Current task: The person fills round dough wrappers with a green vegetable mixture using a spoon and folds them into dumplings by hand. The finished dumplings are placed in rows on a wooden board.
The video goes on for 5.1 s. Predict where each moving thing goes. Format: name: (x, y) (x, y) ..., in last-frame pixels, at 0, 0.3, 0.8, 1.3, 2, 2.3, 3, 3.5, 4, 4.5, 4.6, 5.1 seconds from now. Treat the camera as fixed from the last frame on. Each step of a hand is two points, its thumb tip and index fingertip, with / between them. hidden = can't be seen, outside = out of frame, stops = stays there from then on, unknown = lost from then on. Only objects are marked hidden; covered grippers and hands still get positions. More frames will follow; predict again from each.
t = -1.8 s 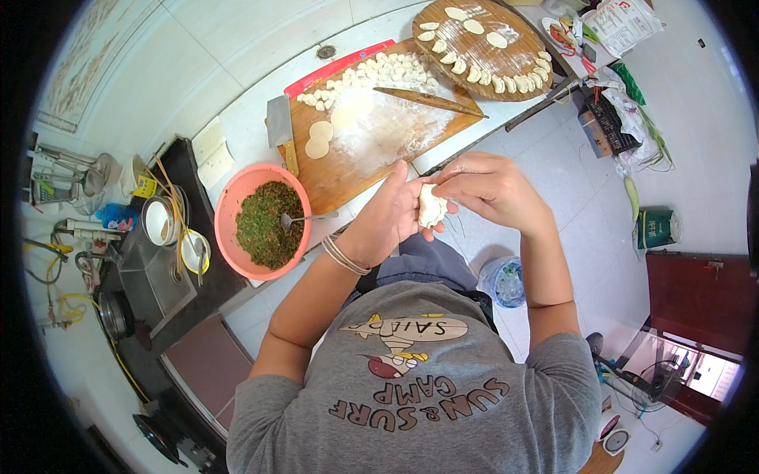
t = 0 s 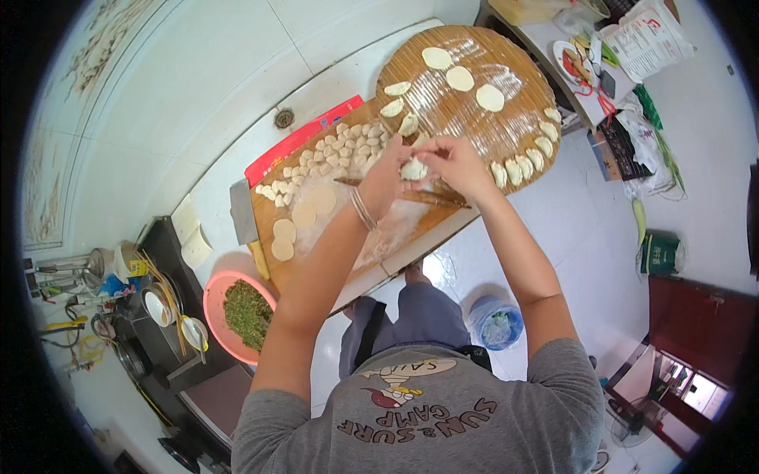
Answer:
pleated dumpling: (414, 169) (404, 77) stops
dumpling dough wrapper: (436, 58) (436, 58) (437, 59) (435, 54) (344, 189) (268, 303) (243, 348) (244, 351) (238, 349) (244, 352) (242, 354) (240, 359)
metal spoon: hidden hidden hidden hidden hidden hidden (274, 322) (280, 342) (282, 322) (256, 340) (259, 340) (272, 337)
left hand: (395, 133)/(423, 150) (388, 56)/(402, 75) (398, 48)/(391, 65) (410, 47)/(408, 53) (329, 184)/(346, 174) (259, 299)/(268, 287) (235, 344)/(241, 334) (237, 346)/(243, 336) (232, 344)/(238, 335) (226, 340)/(241, 329) (224, 342)/(240, 330) (223, 345)/(242, 336)
right hand: (421, 158)/(420, 157) (408, 73)/(410, 76) (447, 56)/(453, 58) (441, 54)/(443, 54) (366, 170)/(365, 164) (318, 266)/(320, 265) (278, 332)/(272, 326) (284, 343)/(281, 340) (289, 313)/(290, 316) (268, 338)/(264, 334) (271, 338)/(267, 334) (290, 335)/(284, 333)

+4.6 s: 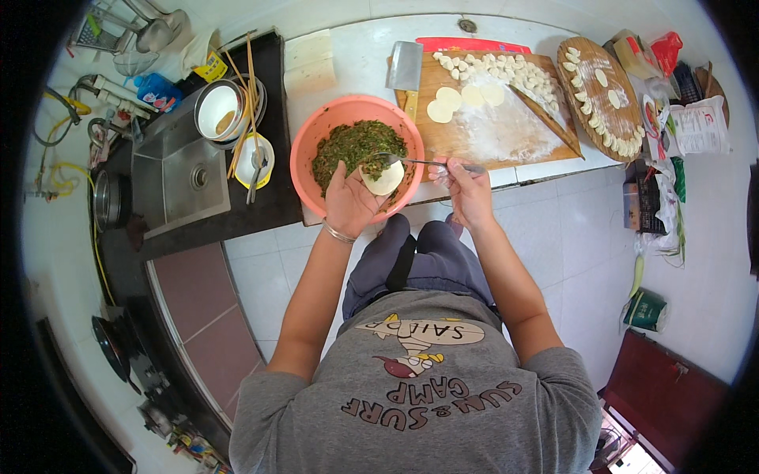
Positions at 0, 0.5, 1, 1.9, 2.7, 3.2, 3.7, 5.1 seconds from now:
dumpling dough wrapper: (382, 177) (383, 177) (375, 179) (362, 180) (374, 177) (371, 174) (366, 172) (492, 179)
metal spoon: (425, 164) (431, 172) (436, 163) (425, 166) (420, 172) (442, 152) (434, 161) (504, 186)
left hand: (343, 161)/(380, 154) (349, 160)/(389, 158) (343, 163)/(377, 160) (329, 165)/(364, 162) (337, 159)/(377, 159) (330, 159)/(373, 156) (326, 157)/(369, 155) (464, 147)/(500, 157)
right hand: (453, 162)/(441, 160) (459, 176)/(449, 173) (470, 166)/(458, 162) (447, 168)/(436, 163) (438, 166)/(430, 169) (469, 146)/(457, 148) (457, 161)/(451, 165) (506, 207)/(512, 196)

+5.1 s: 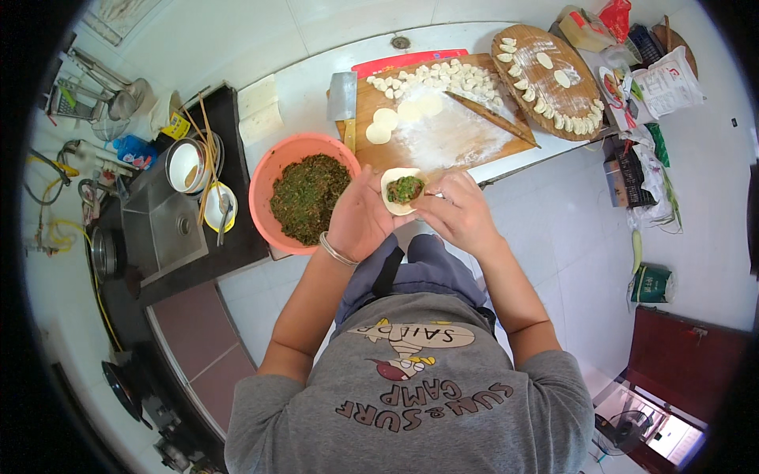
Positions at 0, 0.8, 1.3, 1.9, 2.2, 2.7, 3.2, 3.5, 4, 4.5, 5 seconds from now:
dumpling dough wrapper: (403, 191) (441, 202) (447, 190) (451, 190) (454, 190) (454, 194) (459, 191) (460, 193) (477, 183) (469, 189) (469, 192)
metal spoon: (431, 194) (366, 199) stops
left hand: (367, 167)/(410, 168) (430, 169)/(451, 182) (414, 161)/(449, 173) (420, 161)/(454, 175) (424, 161)/(457, 174) unknown
right hand: (422, 215)/(421, 203) (456, 200)/(461, 194) (479, 183)/(484, 173) (475, 196)/(482, 189) (477, 197)/(480, 189) (475, 195)/(477, 184) (480, 193)/(482, 180) (479, 195)/(481, 184) (489, 183)/(490, 177) (479, 195)/(479, 179) (482, 198)/(487, 191)

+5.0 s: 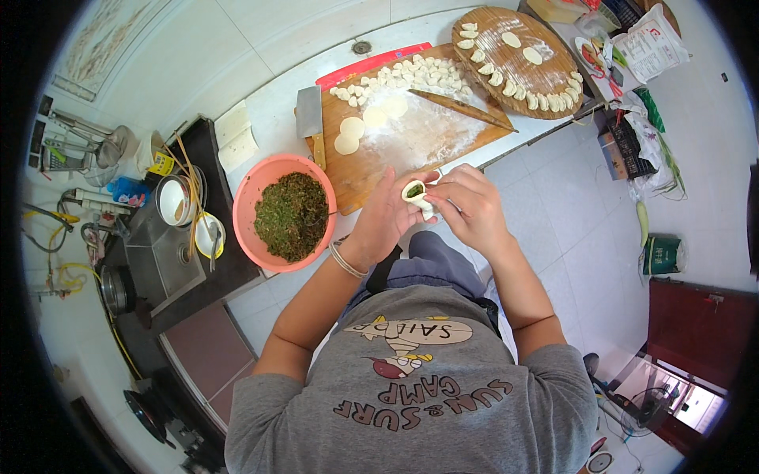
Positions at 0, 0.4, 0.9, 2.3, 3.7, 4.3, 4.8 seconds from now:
dumpling dough wrapper: (417, 197) (425, 200) (426, 206) (426, 213) (411, 172) (422, 177) (417, 180)
left hand: (385, 165)/(436, 175) (396, 173)/(441, 180) (402, 177)/(446, 188) (394, 167)/(445, 196) (363, 150)/(420, 152) (370, 157)/(428, 155) (368, 154)/(426, 158)
right hand: (431, 201)/(434, 193) (436, 201)/(437, 194) (435, 202)/(433, 189) (432, 202)/(429, 193) (447, 198)/(440, 186) (444, 188)/(450, 182) (448, 195)/(445, 187)

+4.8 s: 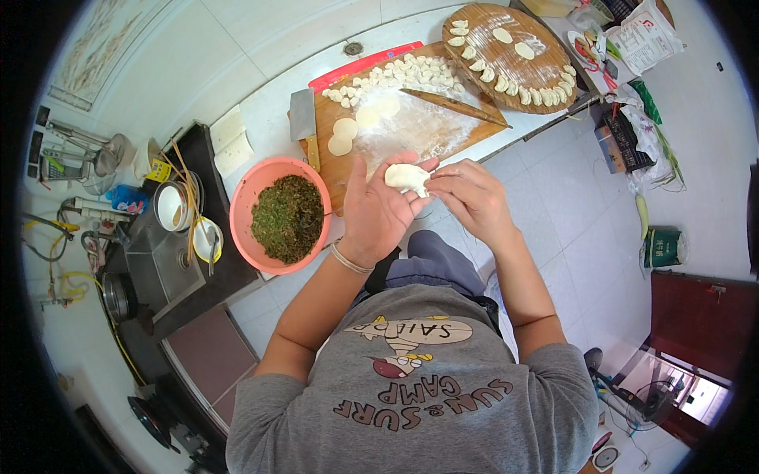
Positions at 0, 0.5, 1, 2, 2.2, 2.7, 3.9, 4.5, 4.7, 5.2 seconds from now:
dumpling dough wrapper: (407, 178) (411, 181) (417, 186) (423, 196) (427, 201) (426, 206) (418, 212) (401, 193) (426, 180) (486, 80)
left hand: (357, 154)/(415, 156) (365, 157)/(420, 163) (376, 157)/(431, 166) (390, 156)/(439, 175) (401, 159)/(443, 177) (398, 154)/(447, 180) (406, 151)/(449, 204) (380, 136)/(432, 176) (411, 126)/(449, 165) (475, 62)/(485, 79)
right hand: (438, 192)/(435, 184) (437, 190)/(437, 182) (443, 194)/(438, 184) (453, 192)/(446, 186) (447, 195)/(443, 188) (448, 193)/(440, 185) (434, 196)/(424, 188) (415, 180)/(412, 167) (427, 172)/(431, 159) (488, 79)/(490, 81)

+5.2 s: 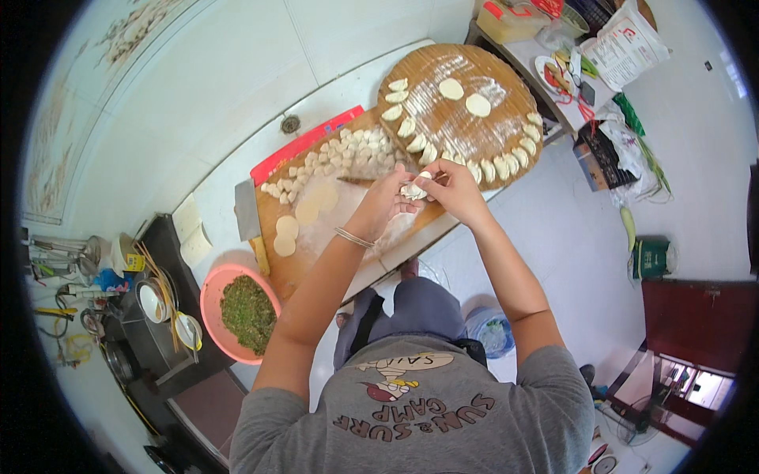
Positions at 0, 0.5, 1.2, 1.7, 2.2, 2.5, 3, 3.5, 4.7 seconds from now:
dumpling dough wrapper: (415, 187) (412, 85) (410, 72) stops
dumpling dough wrapper: (451, 89) (451, 89) (451, 91) (450, 94) (449, 95) (448, 92) (453, 91) (405, 125) (236, 347)
left hand: (399, 167)/(417, 179) (402, 78)/(407, 85) (407, 66)/(401, 70) (435, 89)/(430, 86) (428, 99)/(423, 95) (435, 100)/(430, 93) (444, 106)/(436, 88) (392, 125)/(405, 124) (229, 347)/(234, 334)
right hand: (419, 182)/(422, 182) (418, 82)/(419, 84) (453, 84)/(459, 85) (454, 95)/(460, 92) (454, 95)/(457, 92) (454, 91)/(453, 91) (453, 97)/(454, 93) (414, 122)/(409, 119) (278, 304)/(283, 307)

